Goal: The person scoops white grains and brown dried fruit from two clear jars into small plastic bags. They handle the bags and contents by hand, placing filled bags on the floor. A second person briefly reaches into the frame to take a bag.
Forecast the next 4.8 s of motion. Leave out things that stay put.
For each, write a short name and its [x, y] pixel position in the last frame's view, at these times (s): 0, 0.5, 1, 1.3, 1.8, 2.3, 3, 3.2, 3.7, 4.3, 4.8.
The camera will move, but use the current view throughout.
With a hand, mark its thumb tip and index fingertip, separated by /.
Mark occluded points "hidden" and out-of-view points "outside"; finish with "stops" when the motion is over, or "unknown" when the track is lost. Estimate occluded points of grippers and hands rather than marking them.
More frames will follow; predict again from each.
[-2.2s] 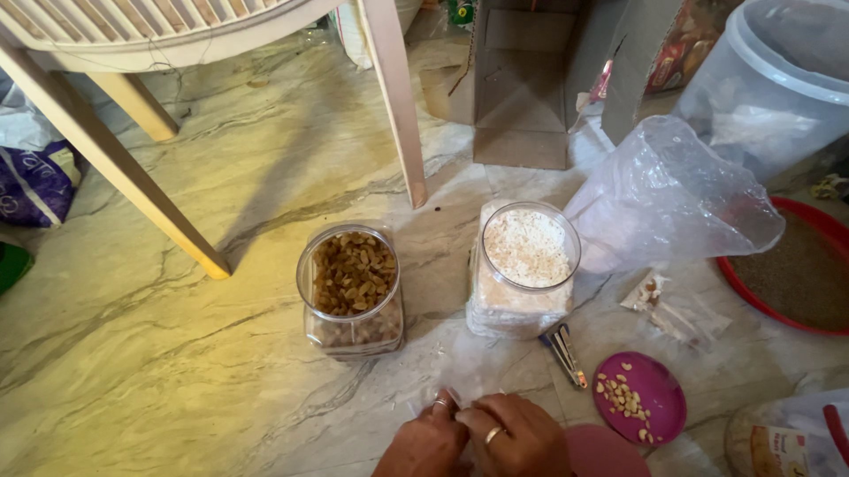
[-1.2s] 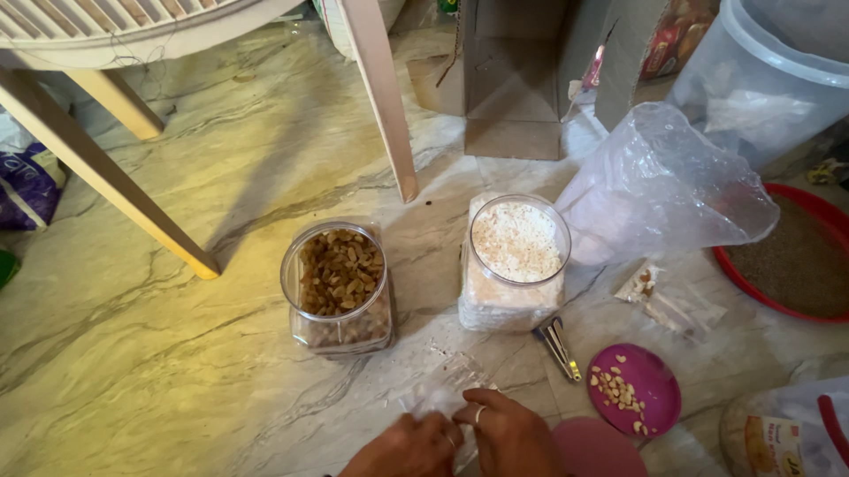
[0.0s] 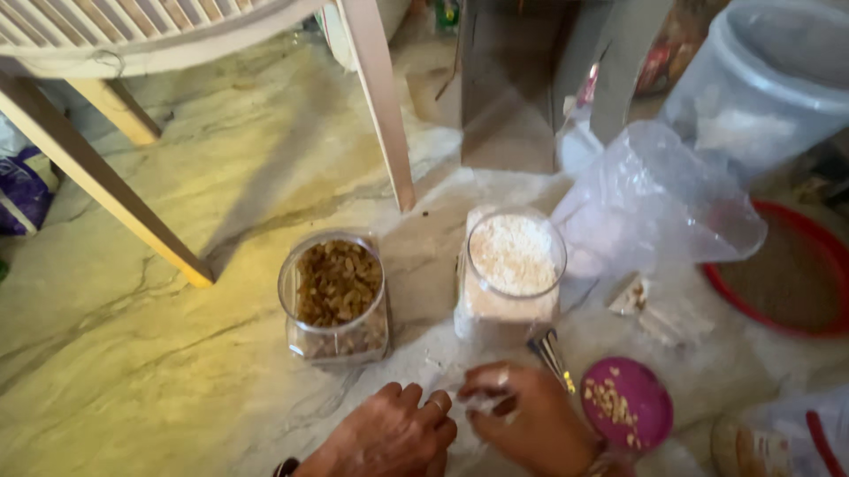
small clear plastic bag: [444, 395] [436, 365] [437, 375] [440, 378] [449, 374] [446, 389] [439, 395] [441, 396] [445, 398] [452, 398] [450, 391]
handful of white grains: hidden hidden hidden [514, 253] [527, 258] [467, 384] hidden hidden hidden hidden hidden
left hand: [436, 447]/[423, 433] [441, 419]/[434, 409] [442, 431]/[434, 420] [441, 432]/[434, 424] [438, 432]/[432, 421] [446, 439]/[442, 428] [436, 441]/[436, 418] [435, 441]/[440, 417] [438, 446]/[443, 418] [434, 449]/[422, 442] [436, 439]/[429, 427]
right hand: [476, 410]/[467, 386] [508, 278]/[483, 252] [504, 286]/[489, 259] [513, 268]/[499, 256] [524, 263]/[518, 251] [461, 387]/[455, 376] [459, 388]/[444, 377] [465, 391]/[447, 379] [465, 388]/[457, 383] [480, 397]/[478, 391] [520, 283]/[513, 250]

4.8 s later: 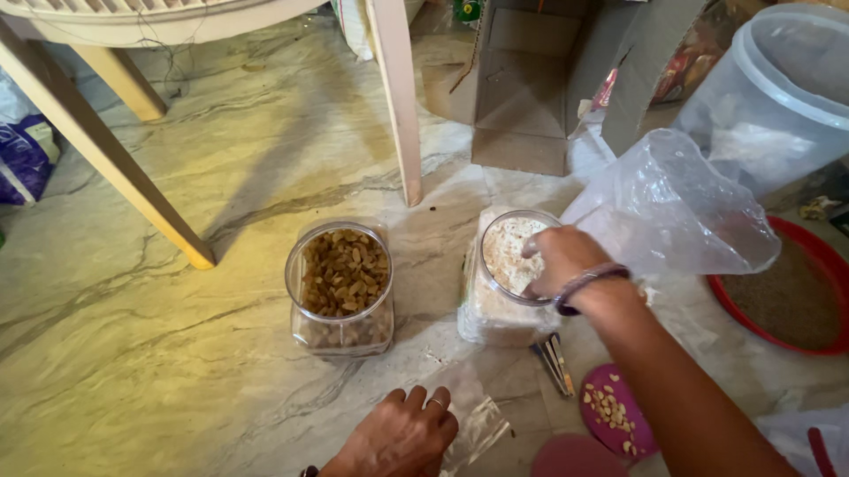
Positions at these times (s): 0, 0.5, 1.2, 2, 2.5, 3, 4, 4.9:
left hand: [437, 439]/[430, 427] [435, 441]/[432, 417] [431, 440]/[422, 424] [427, 431]/[432, 406] [409, 417]/[412, 404] [397, 407]/[407, 390] [412, 410]/[425, 395] [416, 437]/[416, 413]
right hand: [530, 288]/[525, 253] [524, 264]/[518, 250] [451, 396]/[441, 385] [509, 338]/[504, 329] [517, 328]/[512, 306] [467, 416]/[468, 399] [548, 287]/[541, 281] [456, 353]/[450, 350]

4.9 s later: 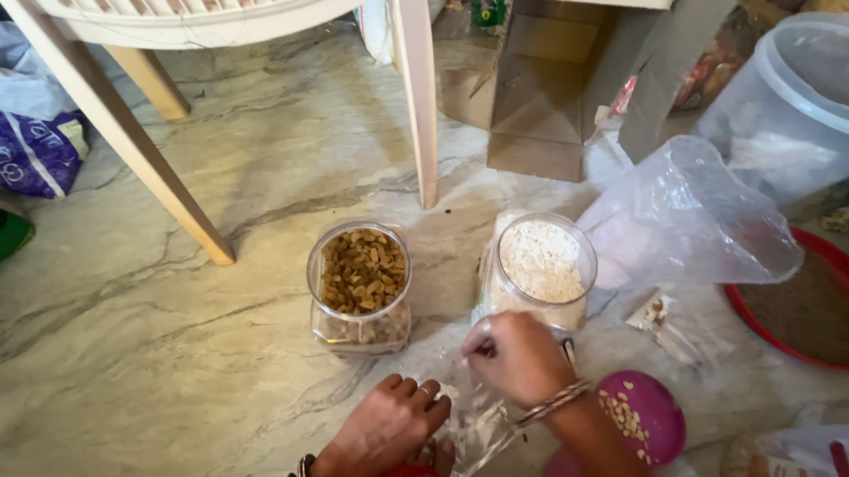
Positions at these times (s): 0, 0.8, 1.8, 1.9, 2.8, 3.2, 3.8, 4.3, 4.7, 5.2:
small clear plastic bag: [451, 391] [453, 386] [450, 387] [449, 387] [450, 398] [456, 399] [479, 400] [512, 399] [536, 410] [542, 414]
handful of brown raisins: hidden [371, 272] [365, 269] [365, 269] [454, 399] hidden hidden hidden [557, 440] [556, 450]
left hand: [429, 438]/[430, 414] [437, 446]/[428, 423] [437, 438]/[430, 422] [437, 442]/[429, 424] [433, 433]/[433, 422] [437, 432]/[441, 415] [438, 446]/[451, 425] [555, 465]/[553, 387] [535, 401]/[540, 399] [532, 398]/[538, 376]
right hand: [471, 355]/[464, 352] [372, 280]/[364, 263] [376, 259]/[359, 249] [373, 262]/[358, 251] [466, 386]/[445, 371] [439, 338]/[432, 329] [491, 413]/[499, 335] [520, 449]/[522, 450] [551, 476]/[537, 421] [546, 472]/[539, 441]

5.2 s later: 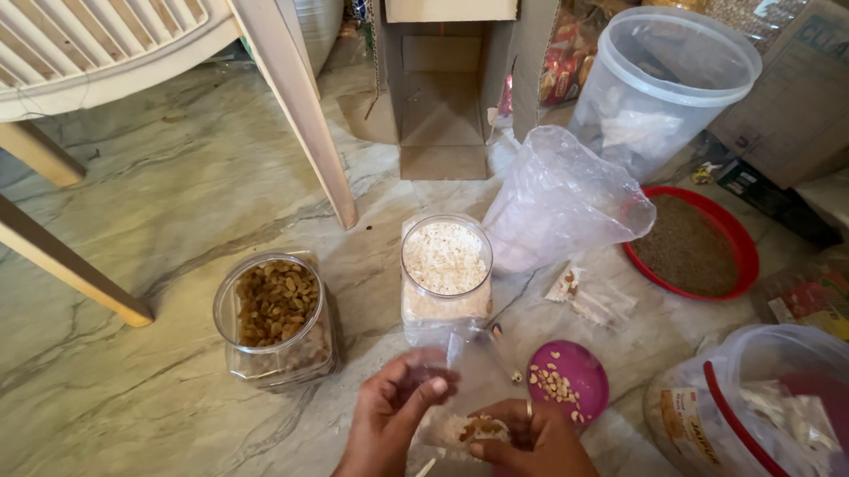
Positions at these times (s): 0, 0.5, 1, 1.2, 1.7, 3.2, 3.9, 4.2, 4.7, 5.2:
small clear plastic bag: [464, 397] [445, 430] [417, 400] [418, 398] [414, 395] [405, 393] [404, 399] [404, 396] [420, 413] [464, 408]
handful of brown raisins: [480, 428] [458, 446] hidden hidden hidden hidden hidden hidden hidden [468, 431]
left hand: [444, 384]/[449, 363] [424, 428]/[423, 414] [403, 436]/[413, 424] [403, 433]/[413, 418] [404, 423]/[412, 412] [404, 433]/[407, 421] [406, 450]/[403, 431] [404, 432]/[404, 424] [400, 456]/[427, 421] [440, 416]/[434, 383]
right hand: [479, 451]/[473, 424] [458, 463]/[453, 443] [556, 387]/[555, 372] [564, 395]/[563, 376] [580, 383]/[578, 376] [536, 375]/[546, 376] [421, 400]/[413, 394] [435, 389]/[418, 388] [453, 452]/[443, 373] [449, 453]/[444, 404]

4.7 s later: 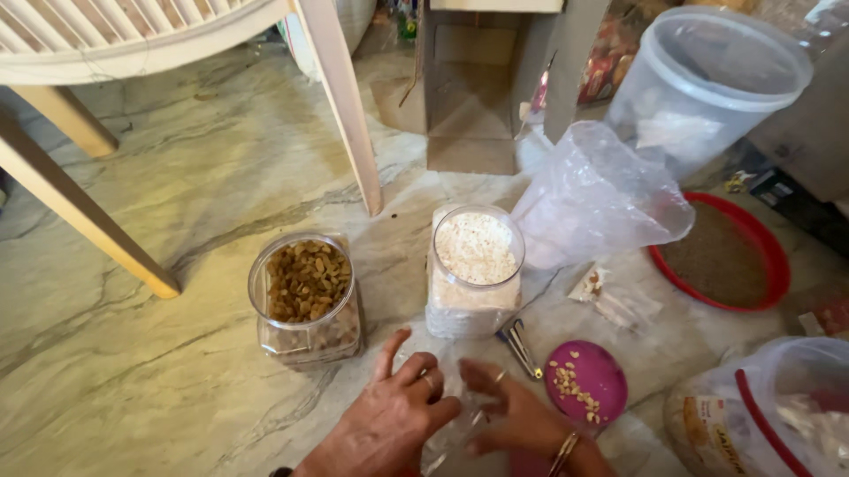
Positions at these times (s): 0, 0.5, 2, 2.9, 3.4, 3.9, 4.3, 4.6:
small clear plastic bag: [448, 397] [498, 401] [572, 274] stops
small clear plastic bag: hidden hidden [436, 405] [462, 395] [426, 417] [432, 412] [433, 415] [429, 418]
left hand: [422, 440]/[451, 408] [468, 402]/[461, 370] [396, 415]/[381, 383] [367, 409]/[366, 401] [394, 429]/[396, 419] [420, 416]/[417, 408] [427, 401]/[415, 414] [417, 401]/[420, 386]
right hand: [471, 442]/[463, 364] [471, 441]/[467, 392] [539, 397]/[541, 384] [479, 418]/[487, 415] [437, 448]/[435, 389] [449, 416]/[444, 416] [446, 409]/[450, 433] [444, 420]/[458, 419]

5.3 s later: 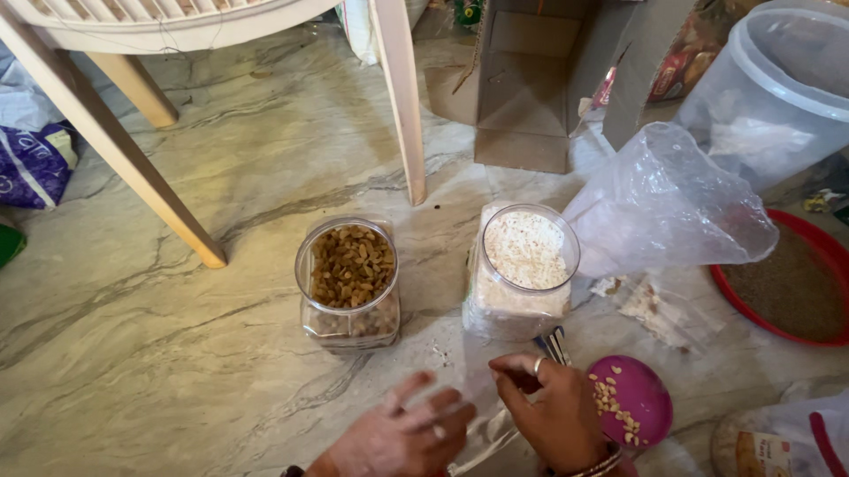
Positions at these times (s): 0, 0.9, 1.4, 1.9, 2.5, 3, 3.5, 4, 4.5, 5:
small clear plastic bag: [480, 404] [448, 410] [451, 414] [464, 422] [459, 397] [461, 402] [462, 392] [464, 396] stops
handful of white grains: hidden hidden hidden hidden hidden hidden hidden [549, 251] [489, 352] [470, 391]
left hand: [452, 447]/[469, 434] [436, 444]/[416, 424] [442, 456]/[431, 400] [438, 452]/[420, 438] [439, 448]/[422, 425] [443, 448]/[424, 431] [440, 442]/[428, 429] [433, 430]/[431, 413] [434, 422]/[430, 409] [443, 427]/[437, 414]
right hand: [498, 382]/[497, 363] [458, 417]/[450, 399] [472, 408]/[451, 394] [465, 431]/[455, 399] [516, 276]/[504, 237] [538, 278]/[514, 242] [546, 269]/[523, 258] [540, 257]/[535, 242] [500, 357]/[488, 336] [457, 404]/[455, 393]

